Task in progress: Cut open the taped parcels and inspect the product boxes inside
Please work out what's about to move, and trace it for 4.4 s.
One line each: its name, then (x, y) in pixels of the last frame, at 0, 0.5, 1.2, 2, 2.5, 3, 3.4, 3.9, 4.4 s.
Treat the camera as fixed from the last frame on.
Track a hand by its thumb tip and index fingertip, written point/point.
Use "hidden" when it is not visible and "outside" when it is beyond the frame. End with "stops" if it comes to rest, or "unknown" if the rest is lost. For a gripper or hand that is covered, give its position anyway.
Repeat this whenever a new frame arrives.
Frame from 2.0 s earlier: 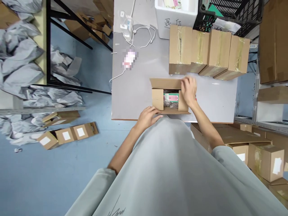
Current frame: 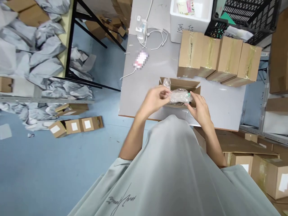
open brown cardboard box: (180, 93) (175, 96) (178, 94) (182, 95) (175, 103) stops
green and pink product box: (185, 96) (185, 96) (178, 96) (175, 90) (163, 85) (173, 89) (181, 90) (179, 94) (174, 91)
clear bubble wrap piece: (176, 94) (143, 95) (146, 100) stops
left hand: (167, 98)/(169, 95) (144, 100)/(144, 97) (184, 103)/(190, 96) (173, 93)/(172, 86) (147, 82)/(142, 84) (149, 89)/(154, 95) (162, 98)/(161, 89) (156, 90)/(164, 93) (160, 72)/(161, 69)
right hand: (186, 103)/(187, 91) (176, 105)/(176, 100) (186, 110)/(186, 106) (188, 109)/(187, 105) (183, 98)/(185, 93) (182, 99)/(188, 85) (199, 89)/(200, 81) (198, 96)/(200, 91) (186, 102)/(180, 102)

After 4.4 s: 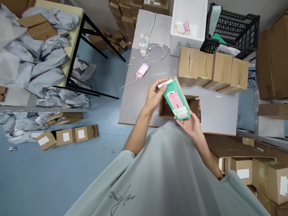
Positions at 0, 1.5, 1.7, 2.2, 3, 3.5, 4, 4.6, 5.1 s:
green and pink product box: (176, 99) (174, 101) (175, 102) (180, 104) (178, 101) (177, 104) (176, 104) (176, 101) (175, 105)
left hand: (166, 83)/(165, 80) (172, 85)/(171, 84) (175, 85)/(172, 83) (168, 84)/(171, 82) (181, 93)/(176, 85) (169, 84)/(170, 79) (172, 89)/(172, 86) (176, 89)/(170, 84) (167, 88)/(170, 87)
right hand: (188, 109)/(182, 108) (182, 121)/(183, 109) (173, 123)/(189, 106) (187, 119)/(184, 115) (174, 121)/(188, 105) (181, 121)/(181, 107) (185, 119)/(178, 117) (177, 118)/(185, 105) (184, 120)/(179, 115)

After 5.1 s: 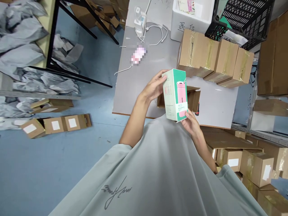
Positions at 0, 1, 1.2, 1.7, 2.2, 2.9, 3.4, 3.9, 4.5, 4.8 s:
green and pink product box: (176, 95) (179, 93) (179, 95) (176, 94) (180, 93) (182, 91) (195, 100) (195, 85) (237, 19) (232, 18)
left hand: (167, 75)/(170, 75) (171, 71)/(172, 74) (169, 72)/(170, 75) (172, 79)/(169, 76) (174, 74)/(173, 76) (173, 77)/(173, 79) (199, 109)/(198, 109) (214, 71)/(212, 63) (245, 51)/(248, 44) (210, 61)/(207, 57)
right hand: (184, 112)/(179, 106) (180, 111)/(184, 96) (182, 113)/(180, 103) (183, 112)/(182, 102) (176, 112)/(181, 98) (184, 109)/(194, 94) (205, 94)/(211, 88) (211, 95)/(214, 89) (261, 13)/(255, 24) (228, 53)/(225, 56)

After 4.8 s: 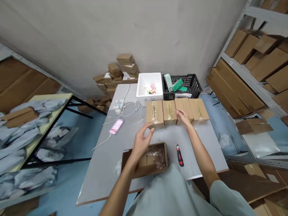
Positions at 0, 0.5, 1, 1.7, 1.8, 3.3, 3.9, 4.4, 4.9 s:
open brown cardboard box: (145, 161) (145, 161) (148, 161) (146, 165) (143, 166) (148, 167) outside outside outside
clear bubble wrap piece: (118, 167) (118, 167) (128, 162) (114, 157) (109, 162) (141, 168) (141, 168) hidden hidden
left hand: (153, 128)/(154, 124) (117, 170)/(116, 167) (134, 170)/(125, 160) (115, 163)/(116, 157) (111, 164)/(113, 158) (124, 182)/(127, 175) unknown
right hand: (176, 110)/(177, 110) (169, 162)/(171, 158) (165, 163)/(172, 157) (157, 171)/(166, 159) (145, 178)/(156, 159) (161, 164)/(160, 161) outside outside outside

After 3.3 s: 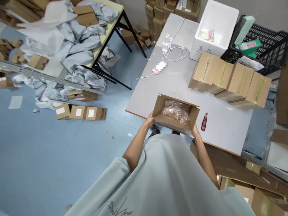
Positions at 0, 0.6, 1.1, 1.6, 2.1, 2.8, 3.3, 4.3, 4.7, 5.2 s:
open brown cardboard box: (176, 114) (98, 114) (84, 102) stops
taped cardboard parcel with white labels: (256, 92) (256, 92) (256, 92) (256, 92) (256, 92) (256, 92) (252, 93) (240, 126) (222, 118) (173, 110)
right hand: (191, 117)/(188, 116) (85, 109)/(93, 100) (24, 130)/(46, 125) (100, 120)/(113, 119) (164, 123)/(166, 120) (237, 118)/(237, 116) (236, 97)/(253, 100) (226, 131)/(243, 137) (219, 135)/(235, 134) (179, 129)/(182, 112)

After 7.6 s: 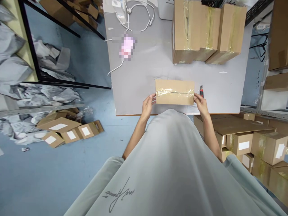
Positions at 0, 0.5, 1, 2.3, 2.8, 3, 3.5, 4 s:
left hand: (151, 94)/(156, 94) (161, 101)/(160, 93) (158, 98)/(157, 95) (157, 97)/(156, 96) (159, 107)/(158, 101) (161, 108)/(159, 101) (158, 100)/(155, 94) (157, 107)/(158, 102)
right hand: (194, 97)/(192, 94) (184, 102)/(185, 97) (187, 99)/(186, 95) (193, 96)/(191, 94) unknown

